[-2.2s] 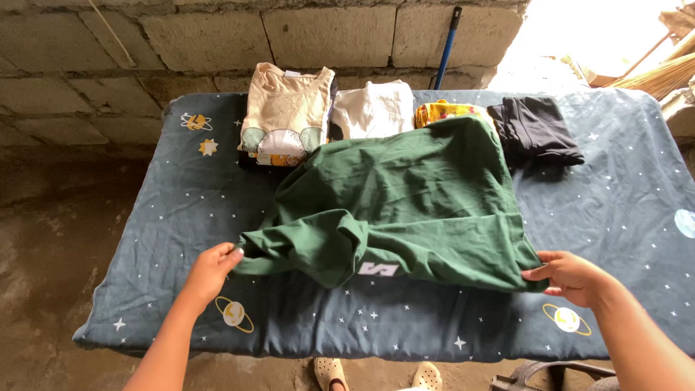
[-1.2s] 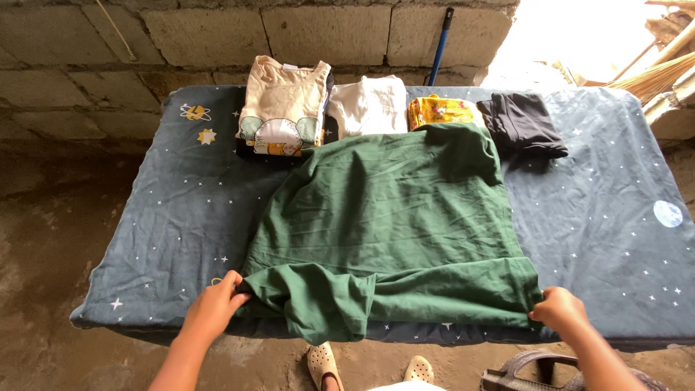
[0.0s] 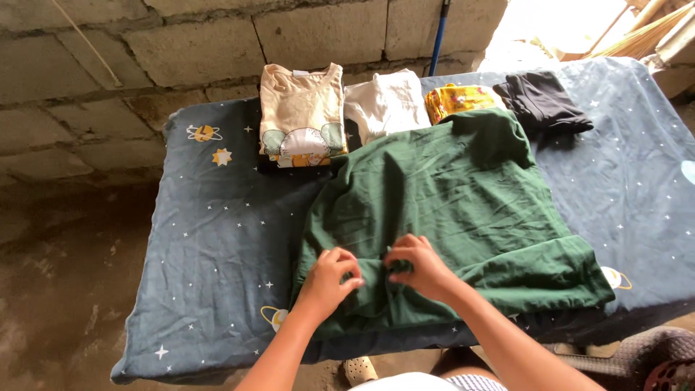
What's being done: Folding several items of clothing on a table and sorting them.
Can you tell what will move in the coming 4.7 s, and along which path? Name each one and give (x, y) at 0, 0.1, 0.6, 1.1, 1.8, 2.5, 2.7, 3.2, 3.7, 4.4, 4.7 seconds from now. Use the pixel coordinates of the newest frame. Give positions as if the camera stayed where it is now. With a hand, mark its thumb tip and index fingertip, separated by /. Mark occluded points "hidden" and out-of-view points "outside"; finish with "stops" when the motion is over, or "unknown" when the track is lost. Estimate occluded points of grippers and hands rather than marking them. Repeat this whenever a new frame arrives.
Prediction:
dark green T-shirt: (440, 223) (444, 226) (448, 222) (449, 217) (445, 219) (448, 221) (448, 220) (448, 224) (451, 225) (454, 228) (452, 218)
left hand: (361, 286)/(355, 279) (371, 292)/(361, 277) (353, 234)/(356, 225) (330, 219)/(343, 225) (339, 198)/(322, 183) (325, 228)/(320, 229) (332, 237)/(317, 240) (331, 220)/(335, 217) (318, 299)/(330, 298) (338, 269)/(323, 273) (324, 241)/(324, 237)
right hand: (396, 282)/(384, 251) (393, 269)/(395, 260) (419, 222)/(415, 225) (436, 238)/(393, 217) (426, 217)/(417, 207) (422, 265)/(430, 241) (422, 259)/(431, 239) (417, 230)/(425, 224) (436, 307)/(423, 297) (426, 272)/(422, 256) (431, 258)/(428, 241)

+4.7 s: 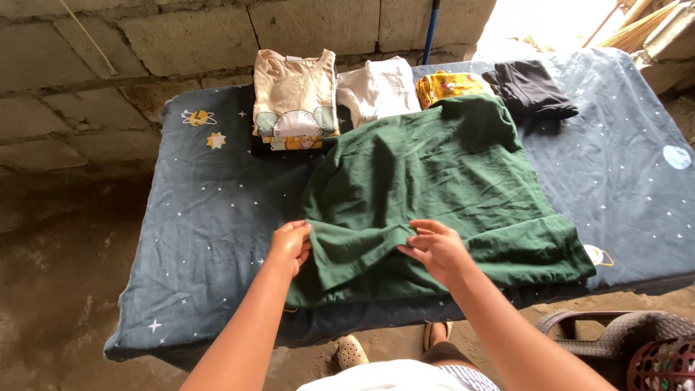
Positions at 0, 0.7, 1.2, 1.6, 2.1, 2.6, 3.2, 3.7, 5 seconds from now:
dark green T-shirt: (432, 201) (432, 207) (431, 207) (427, 206) (422, 208) (427, 218) (417, 215) (427, 213) (427, 216)
left hand: (310, 225)/(310, 222) (313, 270)/(319, 252) (294, 294)/(276, 283) (294, 297)/(276, 296) (285, 289)/(282, 281) (279, 311)/(274, 296) (411, 264)/(410, 250) (393, 252)/(389, 247) (339, 271)/(324, 261)
right hand: (411, 239)/(410, 223) (407, 271)/(407, 267) (505, 268)/(512, 261) (544, 278)/(556, 273) (553, 264)/(552, 266) (562, 285)/(574, 279) (531, 244)/(513, 223) (533, 233)/(537, 231) (545, 252)/(547, 245)

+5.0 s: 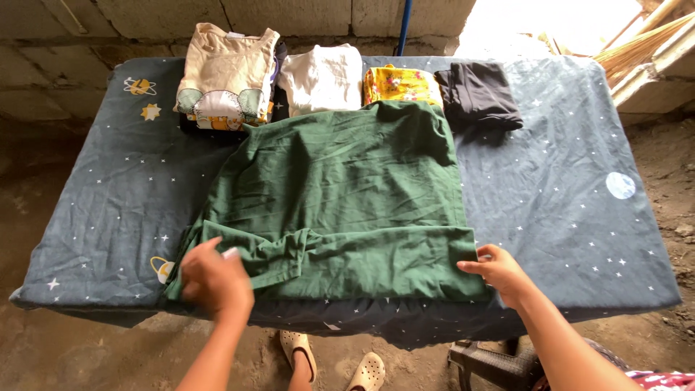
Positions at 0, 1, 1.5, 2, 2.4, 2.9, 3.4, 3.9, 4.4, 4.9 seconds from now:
dark green T-shirt: (339, 209) (324, 205) (323, 199) (313, 185) (326, 190) (329, 200) (325, 191) (332, 193) (325, 180) (328, 162)
left hand: (232, 251)/(214, 240) (237, 242)/(228, 234) (258, 142)/(254, 128) (264, 151)/(263, 142) (268, 194)/(269, 186) (268, 153)/(256, 152) (265, 98)/(263, 99) (268, 97)/(271, 116) (250, 65)/(256, 75) (242, 47)/(240, 38)
right hand: (461, 261)/(470, 254) (418, 236)/(436, 219) (313, 165)/(327, 143) (287, 134)/(297, 121) (306, 139)/(332, 141) (332, 162)/(337, 156) (390, 141)/(400, 139) (417, 134)/(432, 112) (431, 119)/(433, 124) (474, 108)/(473, 105)

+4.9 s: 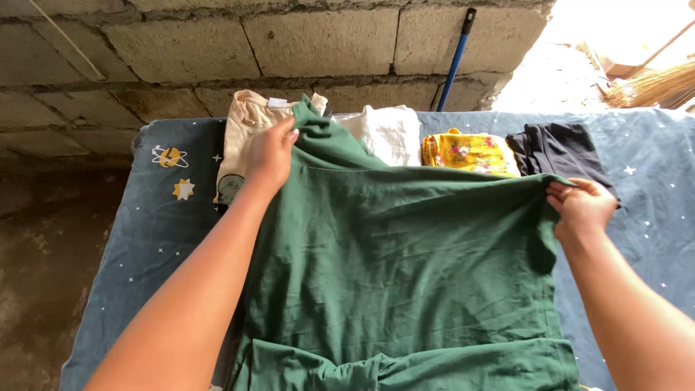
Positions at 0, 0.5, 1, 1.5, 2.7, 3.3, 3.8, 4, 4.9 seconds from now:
dark green T-shirt: (404, 272) (403, 275) (408, 280) (414, 283) (392, 296) (397, 299) (408, 291) (410, 285) (412, 298)
left hand: (296, 131)/(293, 118) (284, 115)/(281, 114) (275, 184)/(277, 191) (287, 253)/(261, 244) (216, 256)/(229, 261) (245, 278)/(226, 272) (312, 185)/(298, 167) (327, 170)/(302, 154) (301, 170)/(301, 177)
right hand: (568, 184)/(567, 181) (541, 203)/(549, 190) (535, 244)/(569, 235) (528, 266)/(562, 268) (547, 273)/(550, 269) (535, 286)/(543, 276) (529, 216)/(546, 182) (519, 210)/(522, 195) (585, 213)/(580, 219)

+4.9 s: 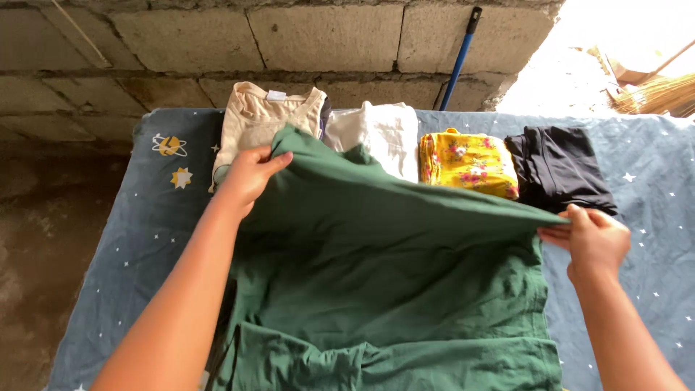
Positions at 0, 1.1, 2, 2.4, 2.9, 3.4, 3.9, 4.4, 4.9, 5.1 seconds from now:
dark green T-shirt: (391, 282) (399, 356) (403, 345) (402, 338) (400, 336) (392, 330) (396, 345) (395, 343) (393, 380) (396, 356)
left hand: (289, 155)/(289, 162) (247, 344)/(246, 355) (253, 232)/(244, 251) (257, 232)/(256, 247) (241, 240)/(237, 240) (200, 249)/(200, 248) (259, 319)/(236, 317) (265, 355)/(260, 358) (277, 336)/(260, 311) (278, 311)/(276, 301)
right hand: (570, 206)/(564, 213) (574, 343)/(563, 341) (518, 271)/(532, 251) (518, 268)/(528, 264) (521, 274)/(523, 267) (533, 260)/(533, 254) (526, 324)/(535, 307) (536, 345)/(533, 326) (451, 317)/(461, 287) (359, 313)/(358, 280)

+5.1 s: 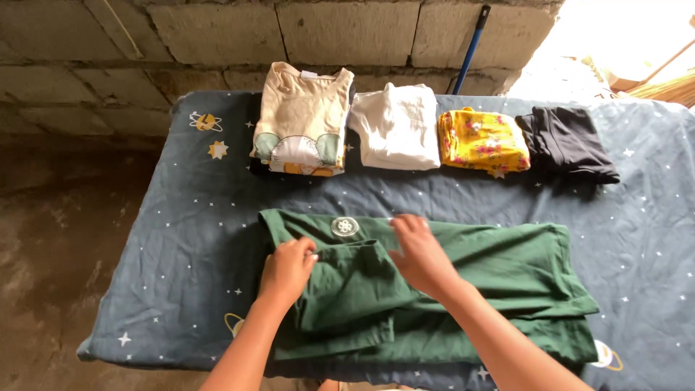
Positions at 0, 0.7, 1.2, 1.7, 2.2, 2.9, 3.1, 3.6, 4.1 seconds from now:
dark green T-shirt: (426, 288) (407, 289) (408, 293) (407, 289) (411, 291) (413, 287) (419, 288) (421, 284) (416, 288)
left hand: (315, 258)/(312, 250) (310, 234)/(311, 232) (306, 218)/(307, 205) (314, 274)/(299, 257) (315, 280)/(291, 292) (297, 253)/(290, 256) (295, 245)/(292, 251) (304, 240)/(293, 226) (303, 275)/(285, 259)
right hand: (391, 253)/(391, 222) (392, 256)/(386, 244) (393, 238)/(385, 220) (389, 257)/(411, 251) (406, 259)/(421, 265) (398, 277)/(392, 260) (391, 275)/(387, 257) (398, 272)/(400, 243) (415, 299)/(414, 272)

